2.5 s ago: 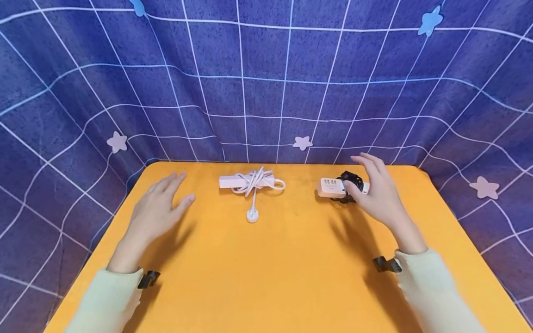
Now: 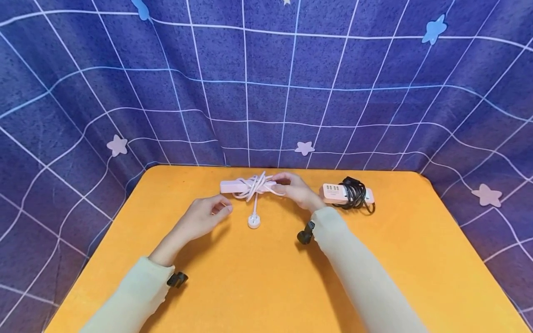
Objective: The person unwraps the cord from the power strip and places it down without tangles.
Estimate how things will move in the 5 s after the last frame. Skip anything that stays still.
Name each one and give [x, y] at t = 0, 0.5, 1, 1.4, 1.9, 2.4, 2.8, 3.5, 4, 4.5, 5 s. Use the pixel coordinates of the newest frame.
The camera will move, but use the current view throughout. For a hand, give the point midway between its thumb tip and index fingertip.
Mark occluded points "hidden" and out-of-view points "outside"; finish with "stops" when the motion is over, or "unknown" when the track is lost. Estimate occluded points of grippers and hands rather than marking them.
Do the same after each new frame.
pale pink power strip with matching cord: [248, 187] [247, 187] [246, 186] [245, 186] [244, 187] [245, 186] [245, 186] [247, 186] [251, 173] [261, 168] [267, 168]
left hand: [226, 209] [226, 209] [225, 210] [225, 211] [235, 209] [250, 210] [254, 207] [246, 216] [243, 206] [250, 200] [254, 197]
right hand: [265, 183] [264, 184] [261, 184] [260, 184] [257, 185] [257, 185] [257, 185] [258, 185] [265, 175] [281, 172] [290, 175]

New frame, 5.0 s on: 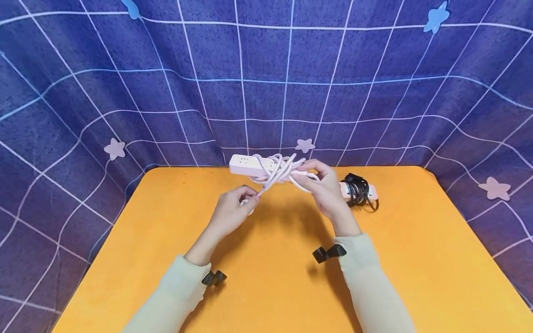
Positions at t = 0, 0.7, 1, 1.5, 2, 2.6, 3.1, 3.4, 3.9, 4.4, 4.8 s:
pale pink power strip with matching cord: [266, 168] [271, 174] [268, 182] [267, 185] [269, 178] [273, 174] [274, 171] [275, 170] [276, 169] [277, 168] [279, 165]
left hand: [253, 198] [244, 189] [233, 183] [228, 167] [226, 158] [229, 168] [227, 176] [227, 184] [226, 200] [224, 210] [219, 219]
right hand: [290, 174] [297, 179] [295, 183] [293, 186] [295, 181] [297, 178] [299, 176] [300, 175] [302, 174] [303, 173] [306, 171]

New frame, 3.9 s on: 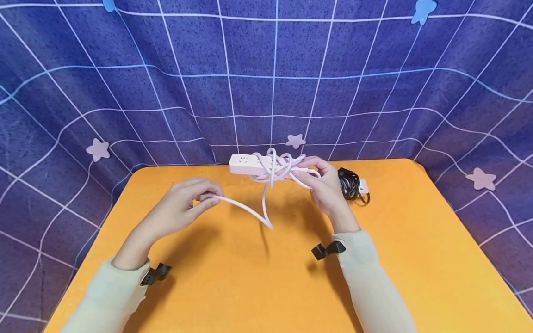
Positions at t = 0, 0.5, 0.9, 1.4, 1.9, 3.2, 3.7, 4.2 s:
left hand: [214, 200] [213, 210] [208, 220] [202, 232] [196, 239] [230, 212] [248, 208] [252, 210]

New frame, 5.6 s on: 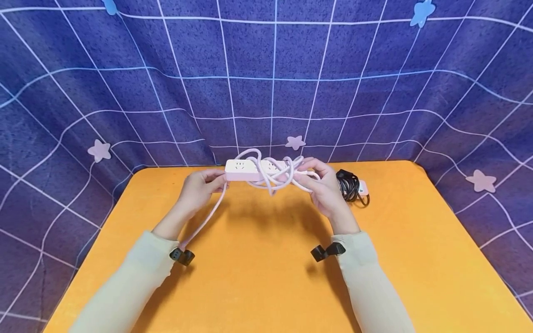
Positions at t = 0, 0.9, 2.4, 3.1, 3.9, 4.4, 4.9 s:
left hand: [223, 175] [210, 157] [197, 160] [187, 179] [185, 203] [180, 220] [177, 235]

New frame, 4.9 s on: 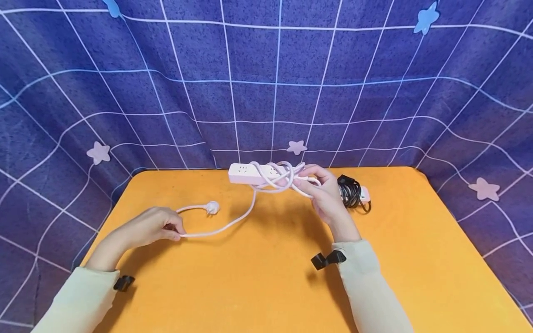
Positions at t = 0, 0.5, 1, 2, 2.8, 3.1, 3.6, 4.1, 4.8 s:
left hand: [176, 239] [175, 246] [184, 238] [241, 209] [244, 210] [241, 207] [236, 191] [225, 172] [220, 165]

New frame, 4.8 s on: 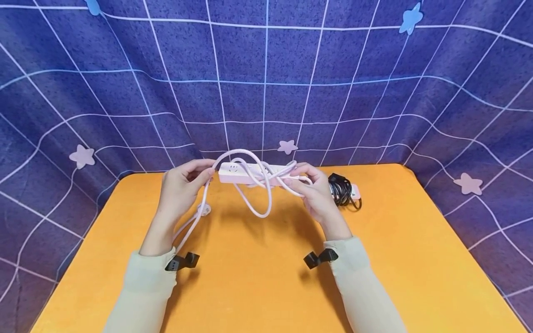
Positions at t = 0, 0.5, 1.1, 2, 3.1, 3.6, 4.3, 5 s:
left hand: [209, 166] [210, 169] [218, 183] [228, 200] [188, 249] [164, 267] [162, 270] [192, 199]

